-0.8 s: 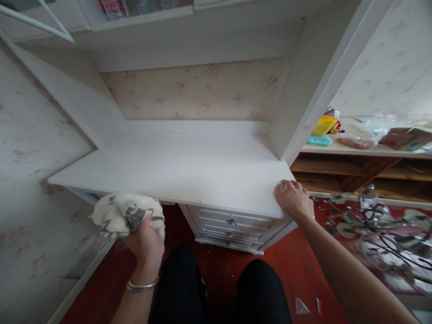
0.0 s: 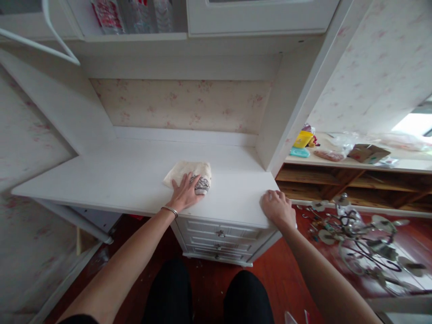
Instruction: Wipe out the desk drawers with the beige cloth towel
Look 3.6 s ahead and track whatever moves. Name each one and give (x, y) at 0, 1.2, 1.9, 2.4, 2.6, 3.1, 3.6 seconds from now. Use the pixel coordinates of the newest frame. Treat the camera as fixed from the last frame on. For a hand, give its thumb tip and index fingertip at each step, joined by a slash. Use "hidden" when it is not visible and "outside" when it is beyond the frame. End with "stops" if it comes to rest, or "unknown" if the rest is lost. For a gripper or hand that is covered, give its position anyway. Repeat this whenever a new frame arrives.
left hand: (203, 194)/(200, 177) (158, 188)/(157, 182) (157, 188)/(157, 183) (157, 188)/(157, 183) (157, 189)/(157, 183) (157, 188)/(157, 183) (150, 193)/(154, 189)

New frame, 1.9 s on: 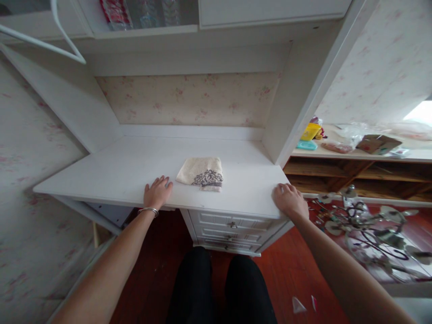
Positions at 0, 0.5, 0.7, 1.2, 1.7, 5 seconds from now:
beige patterned cloth towel: (202, 173) (202, 173) (202, 173) (202, 173) (202, 173) (217, 186)
right hand: (278, 187)/(277, 186) (278, 187)/(276, 186) (278, 187)/(277, 185) (278, 187)/(276, 187) (278, 187)/(277, 187) (232, 186)/(236, 190)

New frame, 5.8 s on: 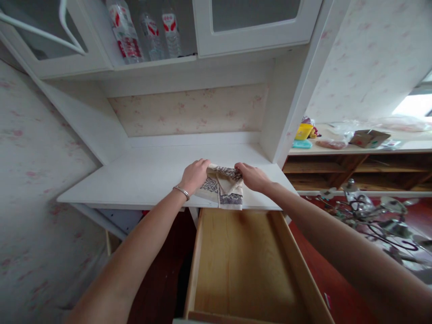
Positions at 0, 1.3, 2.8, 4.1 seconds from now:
beige patterned cloth towel: (221, 185) (227, 183) (229, 196) (216, 214)
left hand: (202, 170)/(209, 167) (230, 167)/(227, 165) (214, 186)/(211, 182) (198, 261)/(199, 258)
right hand: (243, 174)/(236, 171) (235, 150)/(229, 151) (246, 192)/(246, 191) (219, 235)/(212, 228)

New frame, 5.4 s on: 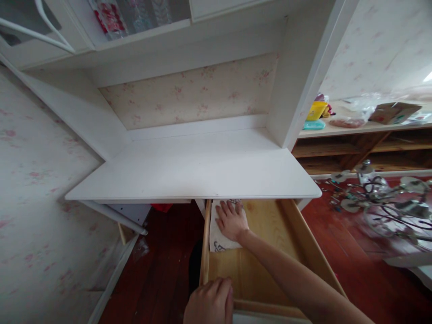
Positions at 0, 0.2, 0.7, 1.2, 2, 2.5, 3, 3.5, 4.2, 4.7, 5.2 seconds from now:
beige patterned cloth towel: (226, 226) (230, 225) (238, 218) (270, 223) (283, 270) (266, 261) (229, 255) (226, 225) (274, 229) (287, 266) (254, 260)
wooden drawer with white front: (258, 257) (259, 257) (258, 255) (260, 261) (261, 268) (260, 266) (255, 260) (257, 258) (259, 264) stops
left hand: (223, 289)/(232, 286) (222, 287)/(231, 285) (224, 284)/(227, 295) (225, 299)/(226, 322) (229, 305)/(229, 323) (227, 303)/(228, 318) (225, 300)/(228, 313) (225, 298)/(227, 309) (229, 299)/(230, 313) stops
right hand: (217, 223)/(217, 209) (217, 255)/(214, 225) (231, 239)/(228, 217) (268, 248)/(260, 221) (306, 311)/(272, 273) (266, 292)/(247, 263) (215, 274)/(210, 250) (215, 225)/(213, 214) (264, 230)/(257, 218) (285, 296)/(262, 256) (246, 284)/(232, 252)

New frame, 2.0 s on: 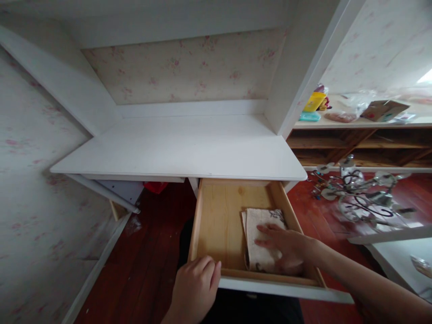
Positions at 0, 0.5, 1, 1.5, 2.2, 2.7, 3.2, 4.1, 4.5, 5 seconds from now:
beige patterned cloth towel: (265, 239) (251, 232) (218, 227) (217, 203) (261, 207) (269, 236) (240, 232) (220, 204) (260, 204) (260, 219)
left hand: (215, 263)/(214, 276) (214, 261)/(214, 273) (212, 260)/(214, 270) (212, 258)/(214, 267) (216, 258)/(216, 269) (216, 259)/(216, 269) (214, 259)/(215, 269) (210, 257)/(213, 264) (209, 259)/(213, 270) (209, 266)/(213, 275)
right hand: (280, 269)/(255, 242) (248, 256)/(234, 234) (204, 242)/(200, 223) (206, 203)/(205, 193) (252, 208)/(247, 198) (264, 259)/(248, 229) (231, 250)/(221, 225) (209, 204)/(207, 194) (248, 203)/(242, 194) unknown

